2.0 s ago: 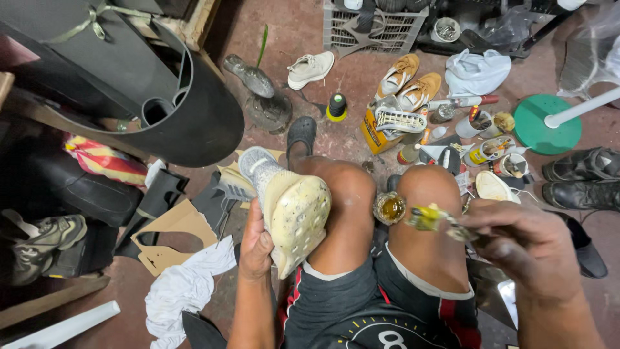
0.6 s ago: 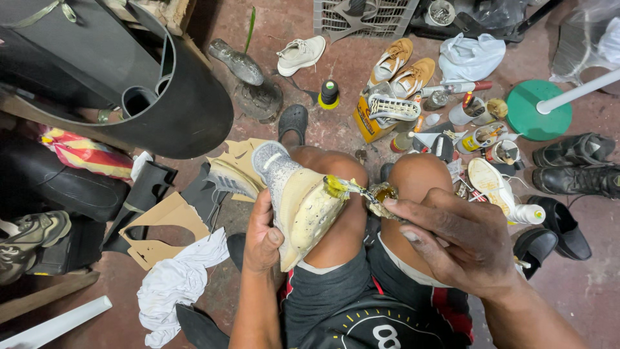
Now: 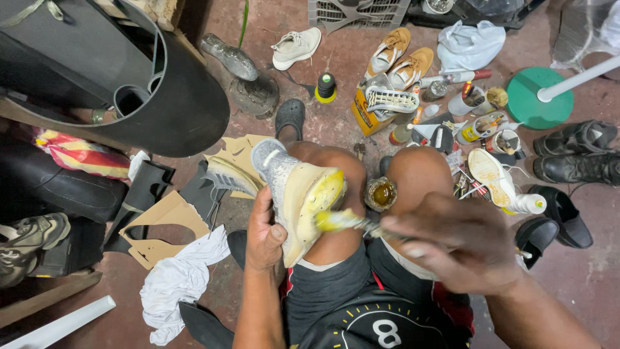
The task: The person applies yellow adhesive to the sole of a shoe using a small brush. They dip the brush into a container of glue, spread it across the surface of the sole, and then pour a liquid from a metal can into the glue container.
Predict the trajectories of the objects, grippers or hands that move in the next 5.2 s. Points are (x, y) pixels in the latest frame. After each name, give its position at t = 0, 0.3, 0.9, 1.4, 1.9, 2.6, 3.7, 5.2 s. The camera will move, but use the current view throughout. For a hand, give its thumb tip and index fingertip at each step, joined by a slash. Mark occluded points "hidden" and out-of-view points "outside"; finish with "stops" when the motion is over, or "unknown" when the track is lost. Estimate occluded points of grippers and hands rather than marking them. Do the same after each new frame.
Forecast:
grey knit sneaker with cream sole: (298, 199) (285, 204) (290, 202) (303, 197) (304, 194) (299, 191) (309, 179) (308, 163)
small glue-crusted brush: (376, 229) (404, 202) (372, 202) (380, 191) (370, 191) (378, 164) (384, 158) (364, 200)
left hand: (279, 232)/(280, 181) (260, 226)/(274, 183) (264, 232)/(276, 176) (277, 222)/(280, 177) (283, 205)/(284, 166) (286, 204)/(276, 168) (295, 186)/(289, 152) (279, 148)/(325, 136)
right hand: (410, 244)/(398, 216) (425, 222)/(414, 195) (386, 223)/(378, 193) (404, 210)/(394, 182) (394, 211)/(381, 186) (392, 180)/(383, 154) (398, 172)/(390, 151) (390, 218)/(374, 196)

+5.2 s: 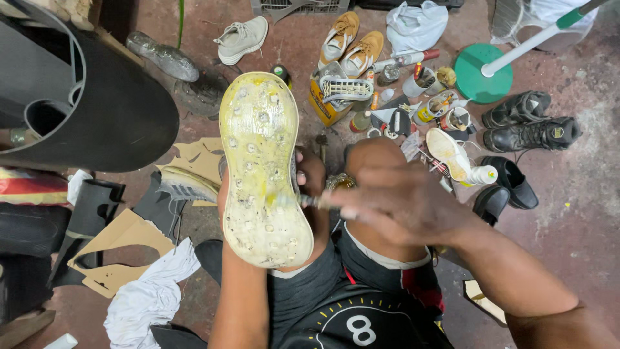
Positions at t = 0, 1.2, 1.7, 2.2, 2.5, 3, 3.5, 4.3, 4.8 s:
grey knit sneaker with cream sole: (262, 170) (269, 207) (285, 208) (284, 202) (284, 198) (235, 174) (242, 169) (231, 52) (227, 62)
small glue-crusted brush: (320, 202) (343, 174) (357, 196) (345, 196) (350, 195) (387, 182) (361, 188) (328, 113) (288, 89)
left hand: (228, 160)/(275, 140) (237, 196)/(287, 177) (243, 217)/(282, 200) (246, 204)/(278, 166) (244, 198)/(273, 173) (203, 173)/(246, 146) (204, 172)/(234, 141) (227, 76)/(199, 44) (225, 81)/(200, 55)
right hand: (349, 215)/(328, 196) (371, 194)/(359, 168) (384, 212)/(373, 189) (378, 212)/(365, 190) (382, 208)/(369, 186) (404, 196)/(396, 180) (350, 196)/(359, 190) (342, 139)/(337, 102) (304, 118)/(294, 77)

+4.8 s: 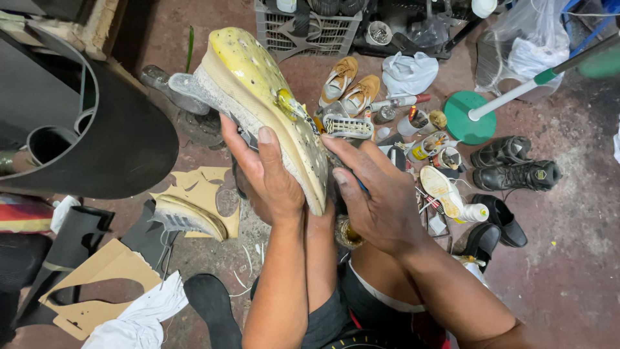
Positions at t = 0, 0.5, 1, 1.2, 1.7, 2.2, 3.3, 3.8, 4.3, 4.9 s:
grey knit sneaker with cream sole: (260, 114) (253, 112) (256, 112) (255, 113) (254, 114) (270, 125) (281, 125) (298, 126) (296, 129) (257, 133)
small glue-crusted brush: (325, 145) (326, 155) (331, 170) (332, 175) (331, 189) (328, 206) (347, 234) (363, 179) (363, 171) (407, 239)
left hand: (261, 134)/(231, 105) (257, 128)/(228, 104) (254, 127)/(225, 107) (253, 126)/(225, 106) (245, 121)/(222, 103) (239, 119)/(265, 92) (247, 120)/(288, 92) (268, 122)/(307, 96) (263, 136)/(315, 101) (255, 129)/(288, 109)
right hand: (338, 172)/(330, 135) (340, 182)/(331, 147) (348, 198)/(339, 163) (349, 206)/(339, 171) (352, 223)/(341, 191) (345, 231)/(334, 207) (374, 250)/(353, 233) (393, 207)/(373, 178) (394, 201)/(379, 172) (418, 252)/(395, 224)

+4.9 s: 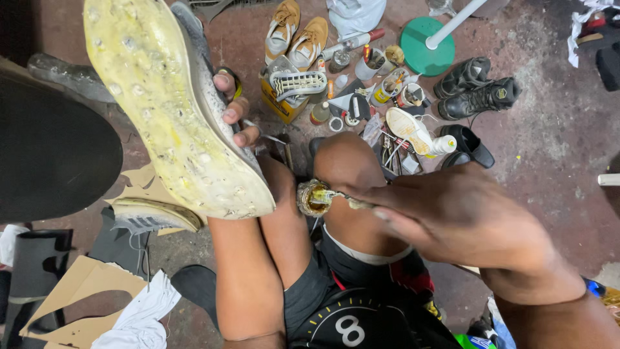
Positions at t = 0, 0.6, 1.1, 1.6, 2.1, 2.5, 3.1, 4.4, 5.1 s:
grey knit sneaker with cream sole: (174, 111) (191, 105) (214, 97) (236, 90) (260, 92) (267, 99) (232, 93) (185, 91) (172, 93)
small glue-crusted brush: (366, 203) (364, 194) (340, 183) (303, 160) (312, 144) (316, 129) (317, 142) (355, 187) (387, 203)
left hand: (172, 107)/(206, 75) (176, 99)/(209, 68) (194, 98)/(238, 64) (193, 96)/(259, 55) (212, 98)/(262, 62) (220, 100)/(266, 69) (198, 89)/(247, 56) (141, 95)/(189, 38) (137, 81)/(187, 36)
right hand: (380, 216)/(351, 189) (379, 193)/(373, 189) (372, 199)/(357, 171) (347, 182)/(310, 155) (347, 161)/(319, 131) (348, 156)/(318, 129) (360, 163)/(329, 138) (368, 197)/(363, 185) (425, 195)/(399, 189)

